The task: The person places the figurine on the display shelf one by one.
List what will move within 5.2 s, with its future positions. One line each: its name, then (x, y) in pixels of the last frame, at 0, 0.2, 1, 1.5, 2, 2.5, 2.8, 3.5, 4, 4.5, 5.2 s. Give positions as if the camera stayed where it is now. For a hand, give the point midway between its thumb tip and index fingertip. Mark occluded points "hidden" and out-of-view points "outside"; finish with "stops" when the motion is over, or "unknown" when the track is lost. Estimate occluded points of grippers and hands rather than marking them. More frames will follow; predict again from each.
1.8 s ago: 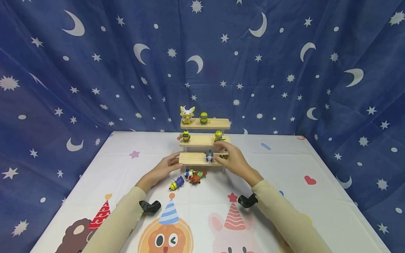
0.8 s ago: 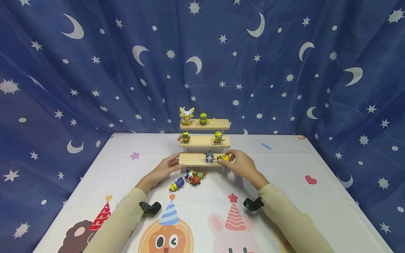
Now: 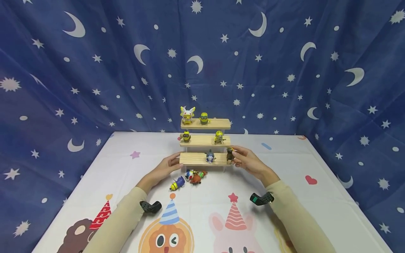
gray and blue figurine: (210, 157) (210, 157) (210, 157) (198, 155) (201, 158) (218, 157) stops
yellow and dark brown minion figurine: (230, 155) (223, 161) (206, 195) (206, 195) (206, 195) (206, 195) (206, 195) (206, 195) (206, 195) (205, 194) (215, 150)
right hand: (229, 149) (229, 151) (210, 160) (194, 154) (198, 157) (215, 155) (218, 155) (218, 152) (230, 162) (202, 192) (214, 148)

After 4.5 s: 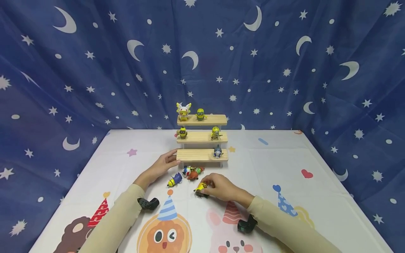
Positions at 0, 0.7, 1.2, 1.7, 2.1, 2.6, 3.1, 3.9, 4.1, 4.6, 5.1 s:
yellow and dark brown minion figurine: (202, 190) (212, 147) (222, 110) (218, 114) stops
right hand: (199, 188) (210, 144) (219, 108) (215, 112) stops

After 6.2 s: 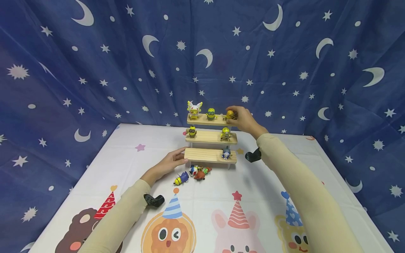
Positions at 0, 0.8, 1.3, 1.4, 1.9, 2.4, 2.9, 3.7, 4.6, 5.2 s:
yellow and blue minion figurine: (181, 179) (181, 179) (181, 179) (181, 179) (178, 179) (192, 156) (207, 131) (209, 133) stops
right hand: (225, 116) (223, 105) (187, 161) (183, 170) (178, 180) (189, 157) (204, 130) (206, 132) (205, 132) (200, 168)

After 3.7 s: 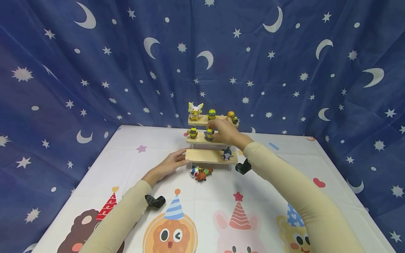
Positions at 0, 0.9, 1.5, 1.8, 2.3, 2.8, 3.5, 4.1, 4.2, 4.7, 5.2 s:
orange fox figurine in green shirt: (202, 175) (202, 175) (202, 175) (200, 176) (198, 169) (194, 150) stops
right hand: (207, 133) (206, 133) (201, 169) (201, 179) (195, 169) (192, 146) (191, 146) (191, 147) (191, 147) (200, 150) (198, 171)

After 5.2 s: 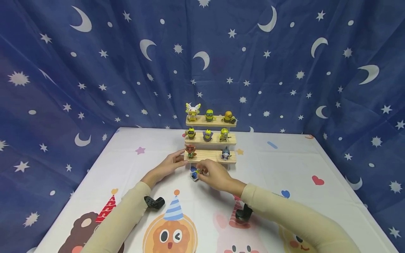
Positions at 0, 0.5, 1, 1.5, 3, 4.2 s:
blue, white and gold figurine: (196, 174) (196, 173) (195, 182) (193, 185) (208, 153) (209, 154)
right hand: (196, 172) (197, 172) (195, 178) (190, 179) (202, 152) (205, 148)

